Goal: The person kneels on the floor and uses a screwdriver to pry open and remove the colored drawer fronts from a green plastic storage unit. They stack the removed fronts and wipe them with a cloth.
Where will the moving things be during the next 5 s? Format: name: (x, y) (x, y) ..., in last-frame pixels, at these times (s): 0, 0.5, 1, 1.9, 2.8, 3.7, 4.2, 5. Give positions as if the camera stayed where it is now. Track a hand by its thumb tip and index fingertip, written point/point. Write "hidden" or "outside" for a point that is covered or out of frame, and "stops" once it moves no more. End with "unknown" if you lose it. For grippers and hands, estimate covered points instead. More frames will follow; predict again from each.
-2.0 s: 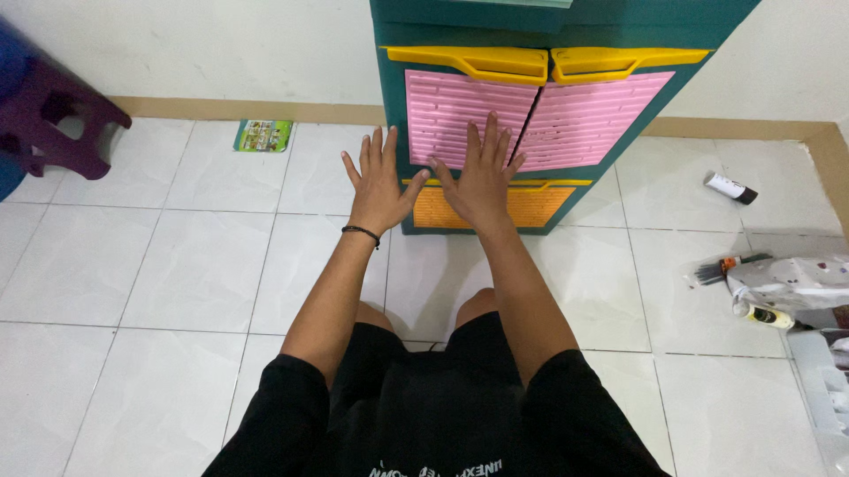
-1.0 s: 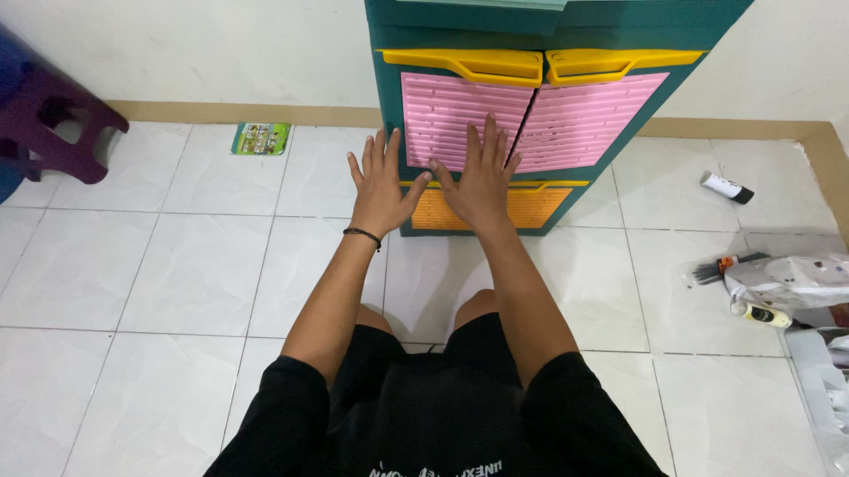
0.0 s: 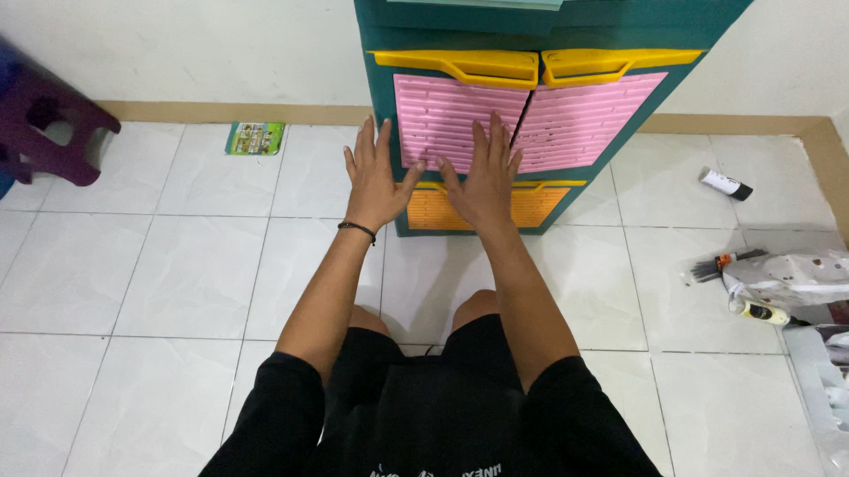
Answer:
green plastic storage cabinet: (505, 103) (505, 103) (515, 77) (519, 84) (510, 102) (507, 105) (508, 91) (500, 112)
left hand: (422, 167)/(385, 121) (406, 71)/(356, 22) (388, 51)/(356, 15) (393, 92)/(376, 68) (484, 173)/(419, 133) (363, 9)/(350, 3) (354, 1)/(360, 7) (357, 45)/(351, 37)
right hand: (439, 162)/(477, 122) (520, 112)/(568, 82) (611, 99)/(664, 92) (660, 95)/(675, 86) (691, 107)/(689, 82) (451, 181)/(548, 177) (456, 190)/(544, 184) (538, 179)/(638, 151)

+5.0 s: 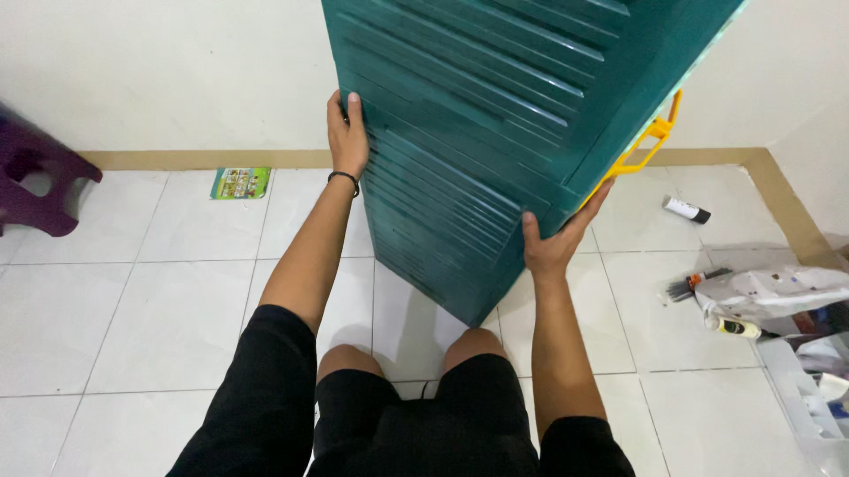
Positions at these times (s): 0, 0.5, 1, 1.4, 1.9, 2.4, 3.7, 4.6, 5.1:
green plastic storage cabinet: (484, 152) (482, 168) (484, 169) (484, 165) (464, 160) (430, 158) (343, 180) (372, 194) (410, 195)
left hand: (351, 96)/(344, 89) (365, 126)/(350, 115) (375, 148)/(357, 133) (368, 153)/(347, 133) (335, 156)/(318, 140) (289, 161)/(278, 147) (150, 225)/(143, 204) (247, 269)/(233, 276) (281, 292)/(300, 290)
right hand: (523, 211)/(610, 183) (572, 200)/(630, 161) (584, 202)/(642, 162) (577, 199)/(641, 165) (553, 178)/(613, 136) (500, 163)/(577, 100) (457, 244)/(476, 182) (483, 269)/(504, 202) (501, 272)/(511, 208)

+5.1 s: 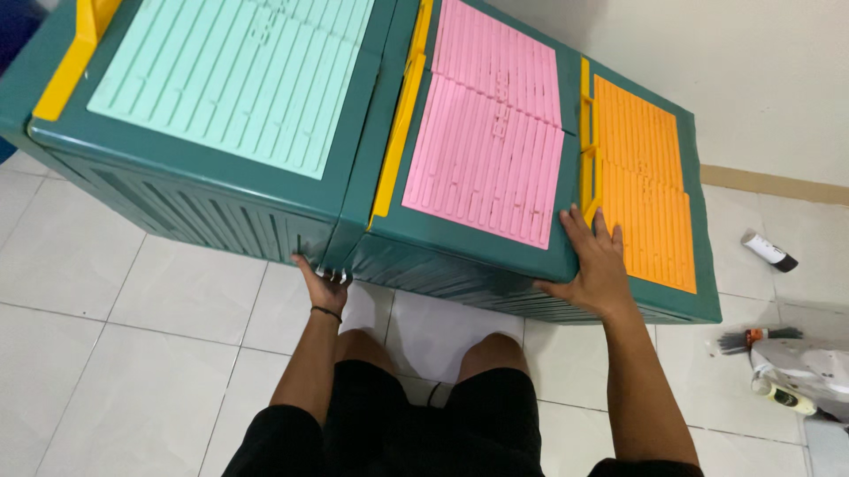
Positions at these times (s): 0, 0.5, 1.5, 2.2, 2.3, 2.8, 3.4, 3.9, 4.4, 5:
green plastic storage cabinet: (444, 172) (459, 170) (469, 182) (464, 183) (468, 184) (475, 173) (482, 190) (517, 190) (498, 198) (498, 198)
left hand: (292, 259)/(316, 254) (309, 272)/(343, 259) (328, 273)/(365, 262) (321, 275)/(302, 280) (282, 273)/(246, 280) (303, 215)/(281, 190) (248, 199)/(207, 184) (285, 222)/(243, 206) (250, 307)/(236, 302) (253, 402)/(244, 378)
right hand: (537, 287)/(564, 212) (529, 279)/(546, 206) (522, 276)/(533, 208) (524, 284)/(537, 215) (527, 286)/(542, 219) (432, 237)/(451, 196) (440, 244)/(457, 207) (503, 244)/(515, 223) (526, 238)/(530, 224) (504, 247)/(504, 230)

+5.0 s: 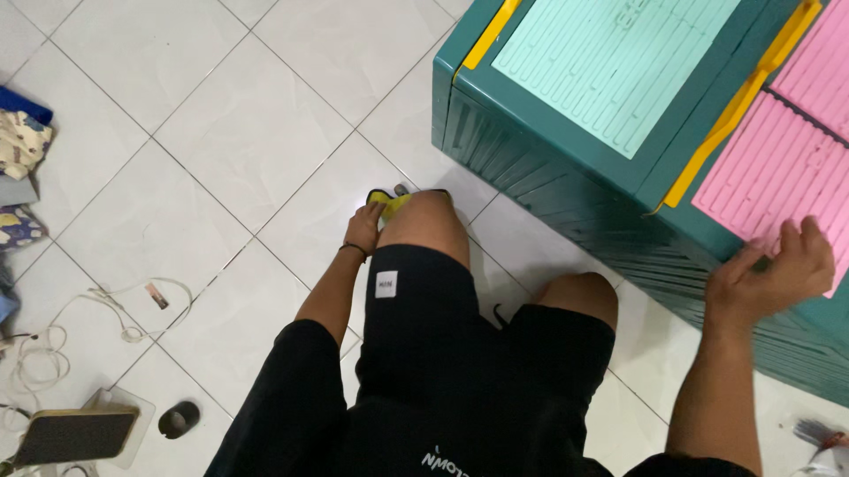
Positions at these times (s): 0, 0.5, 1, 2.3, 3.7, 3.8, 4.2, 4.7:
yellow cloth: (390, 204) (390, 204) (401, 201) (347, 150) stops
dark green-handled screwdriver: (401, 189) (401, 189) (401, 189) (454, 214) (683, 220) (690, 210) (732, 189) (735, 189)
yellow and black screwdriver: hidden (414, 247) (414, 247) (414, 247) (412, 228) (412, 215) (409, 158) (405, 149)
left hand: (383, 221)/(385, 198) (361, 165)/(353, 143) (402, 230)/(387, 193) (400, 149)/(387, 118) (431, 215)/(408, 188) (425, 227)/(403, 201) (403, 175)/(405, 160) (419, 128)/(402, 111)
right hand: (755, 248)/(774, 232) (441, 189)/(449, 173) (417, 192)/(417, 184) (457, 188)/(453, 180) (642, 229)/(664, 221) (648, 219)/(672, 212) (692, 192)/(716, 192) (694, 197)/(721, 191)

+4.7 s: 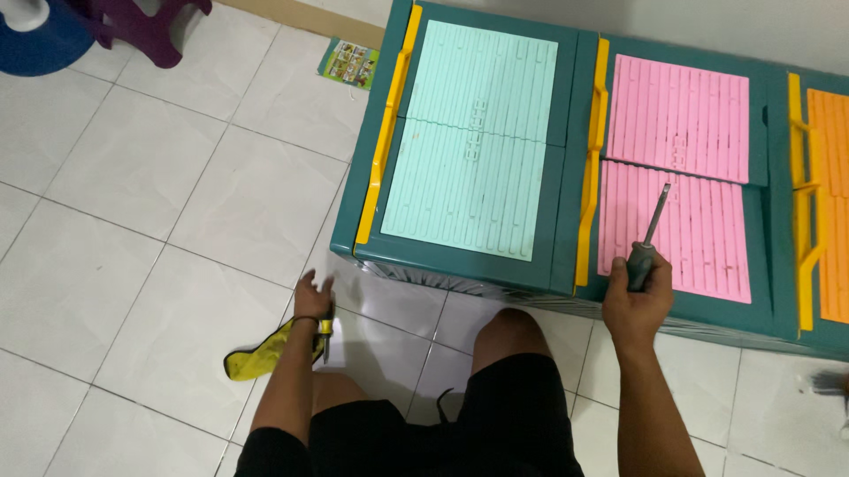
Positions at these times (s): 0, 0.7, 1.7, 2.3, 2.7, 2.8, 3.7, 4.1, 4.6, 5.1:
dark green-handled screwdriver: (647, 242) (709, 245) (731, 316) (433, 398) (429, 394) (427, 396) (438, 387) (428, 379) (449, 411) (451, 405)
left hand: (334, 274)/(311, 264) (353, 227)/(337, 198) (392, 305)/(371, 265) (404, 293)/(385, 252) (403, 292)/(385, 251) (403, 291)/(385, 252) (400, 292)/(384, 250) (400, 291)/(383, 249) (405, 294)/(381, 250) (459, 398)/(453, 386)
right hand: (618, 260)/(636, 246) (689, 258)/(713, 246) (698, 315)/(712, 307) (427, 414)/(435, 381) (419, 414)/(433, 376) (418, 415)/(431, 377) (431, 398)/(435, 357) (420, 392)/(426, 351) (444, 430)/(451, 398) (446, 423)/(452, 390)

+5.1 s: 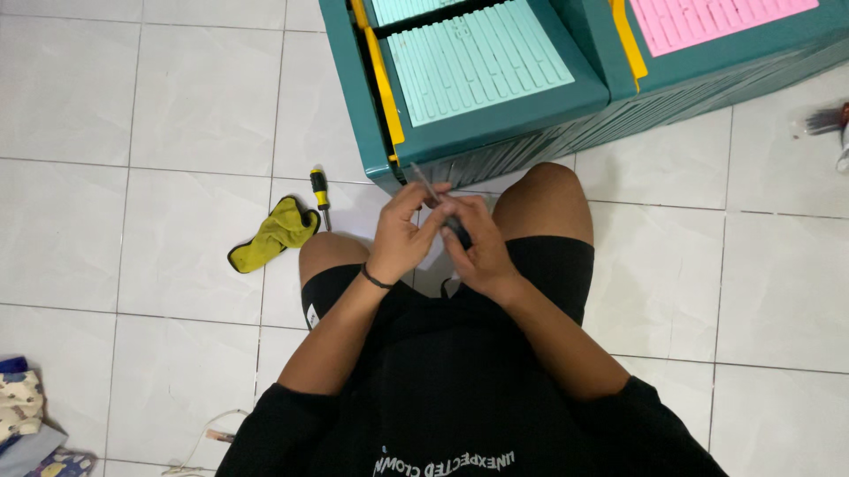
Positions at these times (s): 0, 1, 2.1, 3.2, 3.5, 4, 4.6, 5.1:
mint door panel with yellow handle: (478, 66) (478, 66) (457, 88) (464, 50) (460, 37) (337, 36) (140, 260) (161, 294)
dark green-handled screwdriver: (444, 212) (433, 238) (412, 256) stops
left hand: (451, 206)/(444, 199) (435, 237)/(433, 235) (381, 85)/(385, 86) (364, 71)/(347, 43) (349, 77)/(316, 43) (227, 97)/(217, 70) (152, 334)/(164, 322) (167, 345)/(179, 338)
right hand: (445, 232)/(442, 200) (504, 177)/(503, 162) (493, 57)/(501, 39) (550, 28)/outside (575, 3)/outside outside (199, 228)/(184, 207) (276, 233)/(269, 219)

